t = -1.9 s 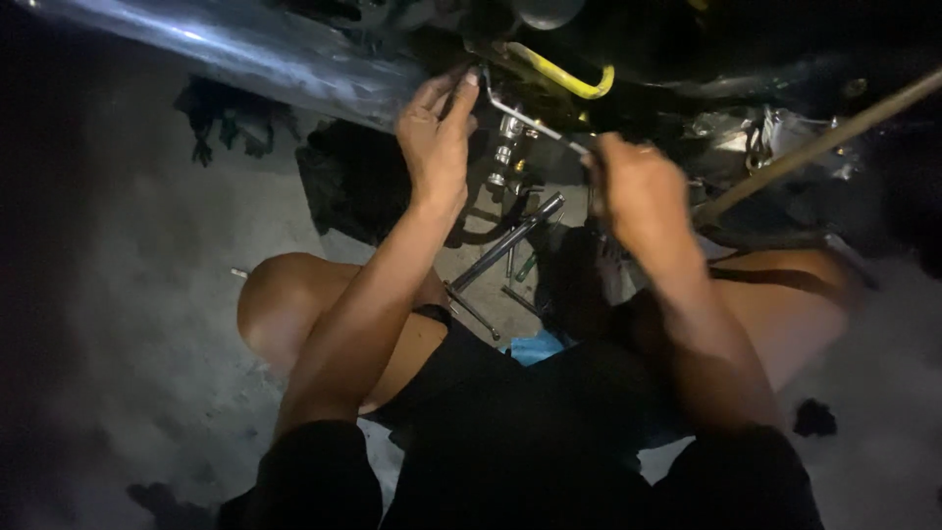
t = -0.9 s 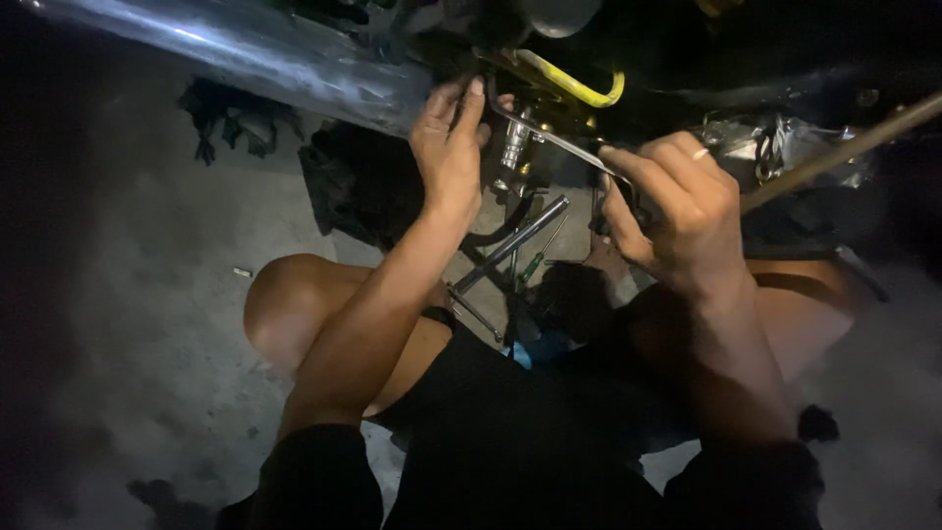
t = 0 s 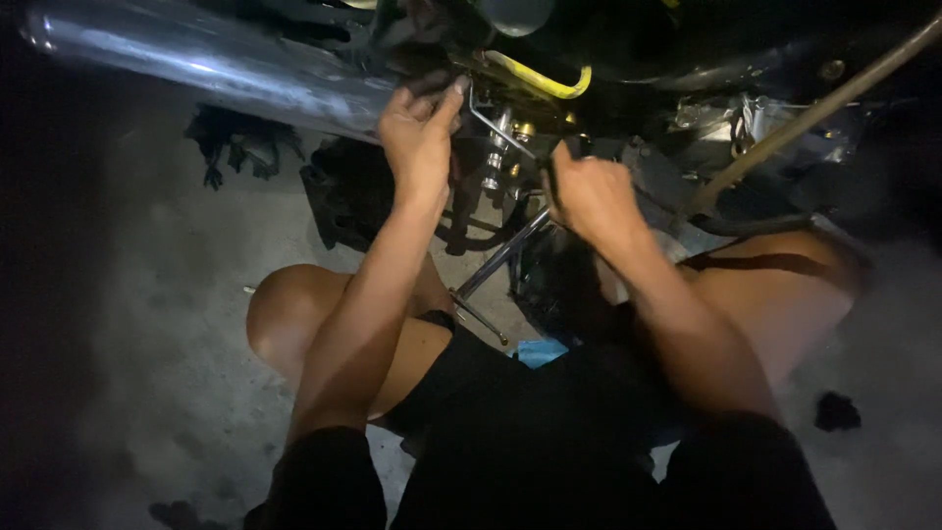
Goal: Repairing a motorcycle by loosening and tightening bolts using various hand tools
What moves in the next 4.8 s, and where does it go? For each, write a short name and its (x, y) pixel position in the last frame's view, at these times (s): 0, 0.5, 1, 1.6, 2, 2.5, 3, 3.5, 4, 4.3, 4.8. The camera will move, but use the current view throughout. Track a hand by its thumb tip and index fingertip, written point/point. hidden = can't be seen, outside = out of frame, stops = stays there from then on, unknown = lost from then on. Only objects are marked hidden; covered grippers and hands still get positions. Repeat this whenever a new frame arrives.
silver offset ring wrench: (518, 146) (516, 148) (526, 142) (511, 148) (502, 147) (539, 136) (526, 129) (532, 130) (524, 132) (502, 139) (528, 130)
left hand: (458, 91)/(447, 85) (447, 85)/(442, 85) (450, 94)/(453, 88) (455, 98)/(461, 98) (448, 84)/(457, 90) (446, 91)/(465, 88) (435, 83)/(441, 96) (448, 77)/(465, 88) (453, 73)/(475, 95) (466, 92)/(467, 96) (455, 85)/(471, 90)
right hand: (557, 182)/(568, 166) (567, 176)/(566, 163) (551, 157)/(560, 149) (555, 178)/(550, 155) (543, 188)/(552, 173) (567, 149)/(566, 132) (557, 144)/(563, 135) (559, 146)/(568, 141) (561, 165)/(567, 155) (532, 179)/(528, 145) (566, 167)/(554, 125)

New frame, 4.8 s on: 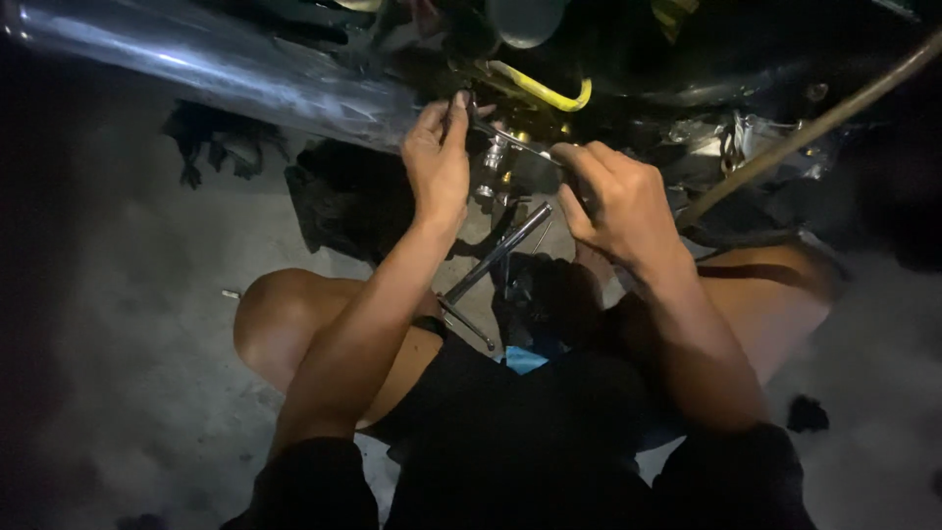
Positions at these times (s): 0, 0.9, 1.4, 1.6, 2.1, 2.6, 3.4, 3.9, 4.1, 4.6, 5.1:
silver offset ring wrench: (533, 150) (510, 150) (504, 159) (503, 162) (508, 149) (501, 159) (514, 155) (509, 153) (502, 166) (511, 168) (539, 144)
left hand: (459, 103)/(475, 107) (467, 100)/(478, 114) (463, 98)/(472, 112) (455, 91)/(469, 106) (441, 85)/(455, 106) (472, 102)/(469, 111) (459, 100)/(445, 105) (476, 94)/(464, 90) (465, 97)/(458, 99) (460, 93)/(466, 112) (458, 91)/(469, 105)
right hand: (570, 188)/(559, 147) (549, 193)/(542, 168) (535, 208)/(538, 183) (527, 202)/(527, 166) (535, 186)/(534, 165) (523, 189)/(519, 177) (545, 189)/(550, 167) (522, 179)/(529, 173) (519, 199)/(528, 186) (536, 203)/(540, 173) (581, 168)/(582, 145)

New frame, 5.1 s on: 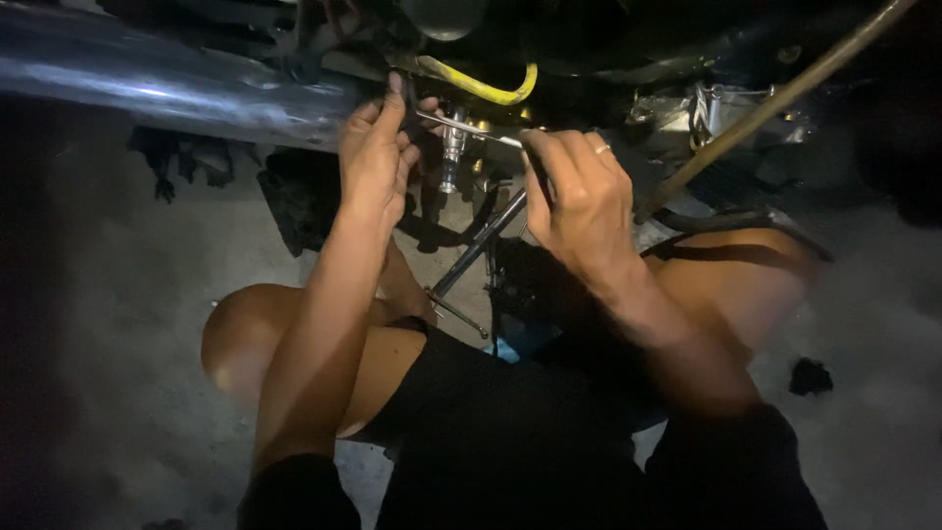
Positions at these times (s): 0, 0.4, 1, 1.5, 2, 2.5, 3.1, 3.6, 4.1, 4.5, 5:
silver offset ring wrench: (486, 135) (466, 141) (469, 161) (471, 151) (468, 149) (472, 157) (486, 136) (448, 146) (492, 150) (462, 154) (479, 127)
left hand: (393, 87)/(411, 99) (405, 94)/(405, 105) (396, 90)/(418, 97) (384, 93)/(405, 98) (404, 97)/(414, 101) (401, 98)/(418, 105) (400, 95)/(413, 110) (389, 93)/(402, 98) (405, 102)/(428, 101) (391, 102)/(407, 98) (408, 82)/(405, 85)
right hand: (530, 157)/(527, 133) (515, 184)/(499, 151) (501, 198)/(499, 175) (514, 175)/(506, 147) (500, 179)/(506, 158) (510, 194)/(503, 172) (537, 175)/(532, 139) (488, 187)/(495, 168) (513, 184)/(516, 162) (498, 187)/(478, 168) (530, 163)/(534, 154)

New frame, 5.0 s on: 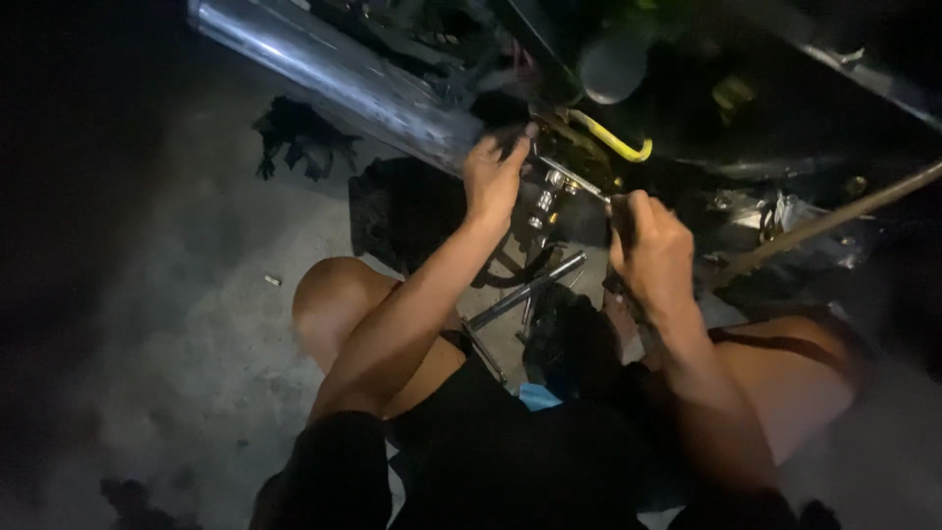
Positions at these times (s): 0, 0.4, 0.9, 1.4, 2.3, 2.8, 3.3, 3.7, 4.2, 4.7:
silver offset ring wrench: (580, 181) (582, 183) (587, 180) (567, 193) (579, 184) (557, 194) (572, 196) (571, 189) (560, 201) (587, 201)
left hand: (530, 132)/(524, 135) (533, 133)/(528, 135) (542, 133)/(534, 137) (549, 144)/(538, 142) (525, 141)/(524, 145) (530, 143)/(522, 140) (520, 137)/(526, 149) (525, 136)/(522, 145) (543, 152)/(530, 151) (537, 141)/(537, 145)
right hand: (617, 220)/(625, 212) (614, 213)/(622, 205) (614, 210)/(618, 199) (568, 230)/(583, 193) (604, 242)/(601, 196) (566, 237)/(573, 214) (592, 237)/(588, 198) (596, 229)/(592, 197) (576, 227)/(575, 190) (609, 235)/(607, 204)

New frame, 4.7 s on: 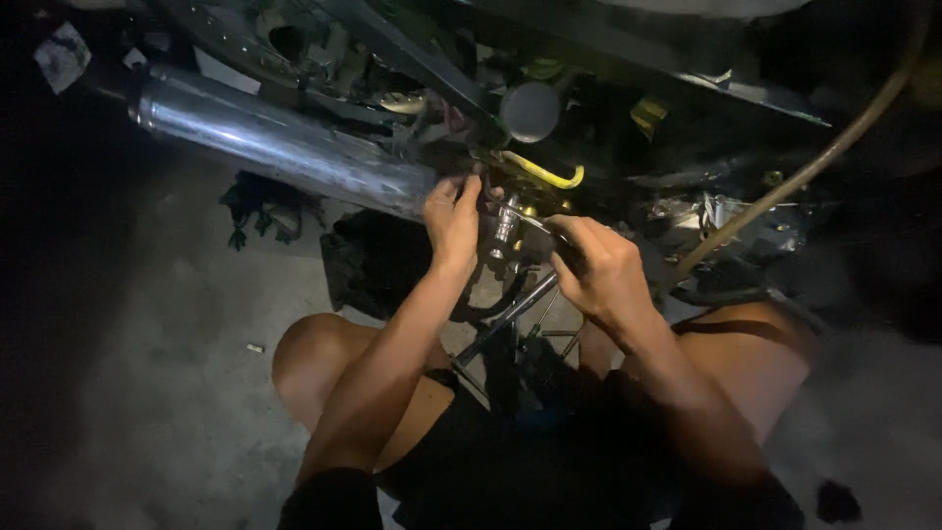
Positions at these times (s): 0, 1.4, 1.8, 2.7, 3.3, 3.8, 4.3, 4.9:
silver offset ring wrench: (534, 222) (550, 191) (544, 206) (527, 223) (521, 232) (524, 219) (540, 215) (542, 217)
right hand: (557, 252)/(548, 225) (585, 209)/(577, 189) (582, 235)/(585, 223) (533, 260)/(538, 246) (532, 259)/(540, 251) (543, 254)/(544, 240) (559, 239)/(554, 233) (566, 239)/(556, 234)

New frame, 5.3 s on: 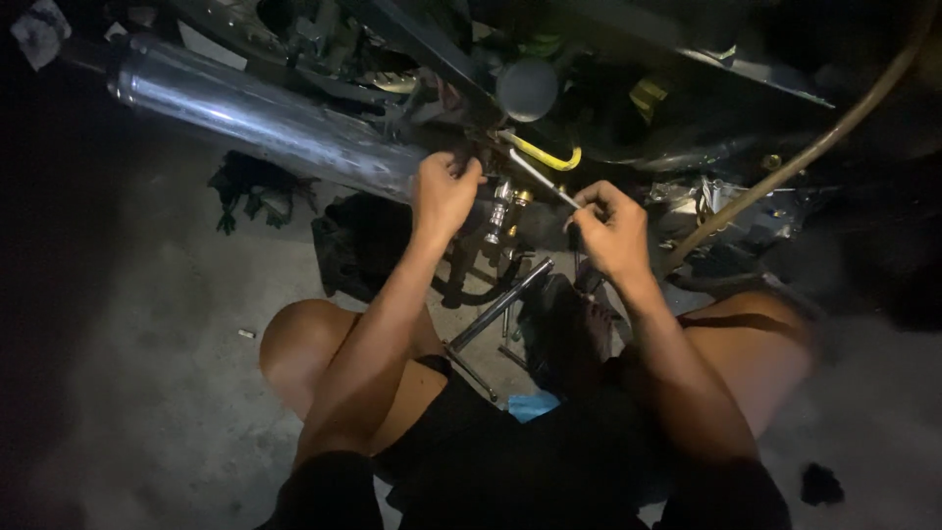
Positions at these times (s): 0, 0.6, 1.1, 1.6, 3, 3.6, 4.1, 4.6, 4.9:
silver offset ring wrench: (549, 184) (544, 193) (540, 205) (535, 210) (511, 201) (534, 193) (524, 199) (521, 201) (534, 195)
right hand: (583, 215)/(573, 208) (580, 220)/(569, 212) (560, 229)/(550, 212) (542, 228)/(541, 205) (534, 230)/(535, 234) (558, 208)/(554, 198) (565, 237)/(560, 213) (553, 248)/(550, 214) (560, 213)/(553, 200)

